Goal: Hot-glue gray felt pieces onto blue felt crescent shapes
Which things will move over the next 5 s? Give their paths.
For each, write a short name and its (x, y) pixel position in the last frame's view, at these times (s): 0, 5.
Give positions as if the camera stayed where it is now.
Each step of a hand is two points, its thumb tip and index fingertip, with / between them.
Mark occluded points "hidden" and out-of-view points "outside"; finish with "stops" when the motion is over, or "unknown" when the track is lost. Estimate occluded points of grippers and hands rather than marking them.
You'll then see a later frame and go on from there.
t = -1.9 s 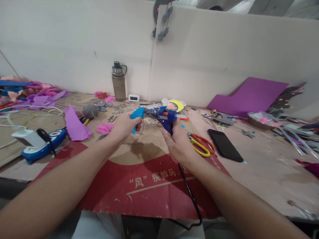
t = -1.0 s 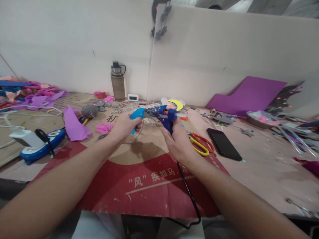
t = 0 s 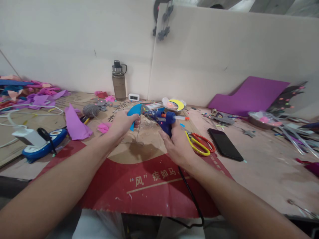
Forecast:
left hand: (140, 118)/(138, 118) (131, 110)/(137, 107)

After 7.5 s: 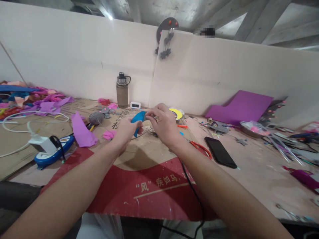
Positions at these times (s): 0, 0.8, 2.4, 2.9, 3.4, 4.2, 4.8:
blue and gray felt crescent: (140, 116) (136, 93) (65, 46) (142, 97) (141, 106) (148, 118) (150, 118)
loose length of gray yarn: hidden (124, 140) (139, 155) (150, 151) stops
left hand: (142, 122)/(142, 124) (138, 101)/(138, 104) (75, 61)/(71, 60) (144, 104)/(143, 105) (144, 113)/(142, 114) (148, 126)/(149, 127) (150, 127)/(149, 127)
right hand: (149, 115)/(146, 118) (148, 95)/(148, 98) (135, 105)/(126, 100) (147, 110)/(150, 106) (144, 118)/(144, 117) (155, 113)/(154, 114) (156, 112)/(155, 112)

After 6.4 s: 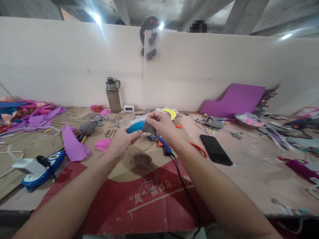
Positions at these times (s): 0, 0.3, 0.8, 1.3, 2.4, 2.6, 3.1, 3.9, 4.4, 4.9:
blue and gray felt crescent: (140, 126) (142, 128) (142, 128) (139, 125) (138, 127) (138, 127) (140, 123) (143, 117) (146, 117) (147, 118)
right hand: (146, 119)/(148, 121) (147, 123)/(151, 126) (148, 126)/(149, 123) (148, 122)/(146, 124) (145, 125)/(148, 128) (145, 126)/(149, 129) (148, 120)/(146, 124) (144, 133)/(139, 127) (145, 130)/(140, 129) (146, 128)/(145, 130)

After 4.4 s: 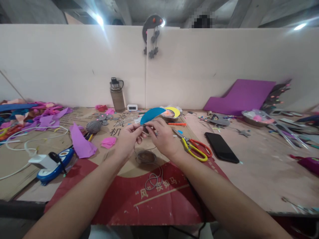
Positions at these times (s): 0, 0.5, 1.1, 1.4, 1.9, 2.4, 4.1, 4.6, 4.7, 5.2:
blue hot glue gun: hidden hidden hidden (165, 138) (171, 127) (160, 125) (164, 123) stops
blue and gray felt crescent: (150, 114) (150, 115) (132, 106) (125, 101) (130, 106) (140, 110) stops
left hand: (146, 127)/(145, 129) (146, 126)/(144, 128) (126, 115)/(125, 117) (119, 112)/(118, 114) (124, 115)/(124, 117) (131, 119)/(133, 121) (134, 119)/(135, 121) stops
right hand: (149, 127)/(144, 126) (150, 125)/(149, 127) (144, 135)/(141, 139) (163, 130)/(164, 138) (168, 136)/(168, 136) (156, 138)/(155, 132) (159, 136)/(159, 133) unknown

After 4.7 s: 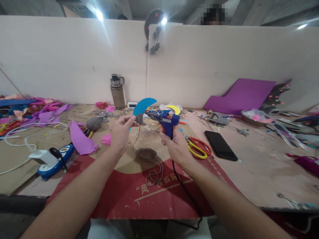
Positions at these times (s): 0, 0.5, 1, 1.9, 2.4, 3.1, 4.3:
blue hot glue gun: (168, 119) (167, 122) (162, 133) hidden hidden hidden hidden
blue and gray felt crescent: (142, 105) (142, 106) (145, 109) (146, 111) (146, 110) (147, 109) (138, 119)
left hand: (136, 117)/(136, 118) (135, 116)/(134, 118) (136, 117)/(136, 118) (137, 118)/(135, 121) (137, 118)/(135, 120) (138, 119)/(136, 119) (127, 111)/(148, 117)
right hand: (162, 132)/(161, 127) (162, 131)/(163, 128) (158, 128)/(162, 126) (149, 116)/(148, 119) (150, 115)/(149, 120) (148, 116)/(147, 120) (148, 121)/(148, 123)

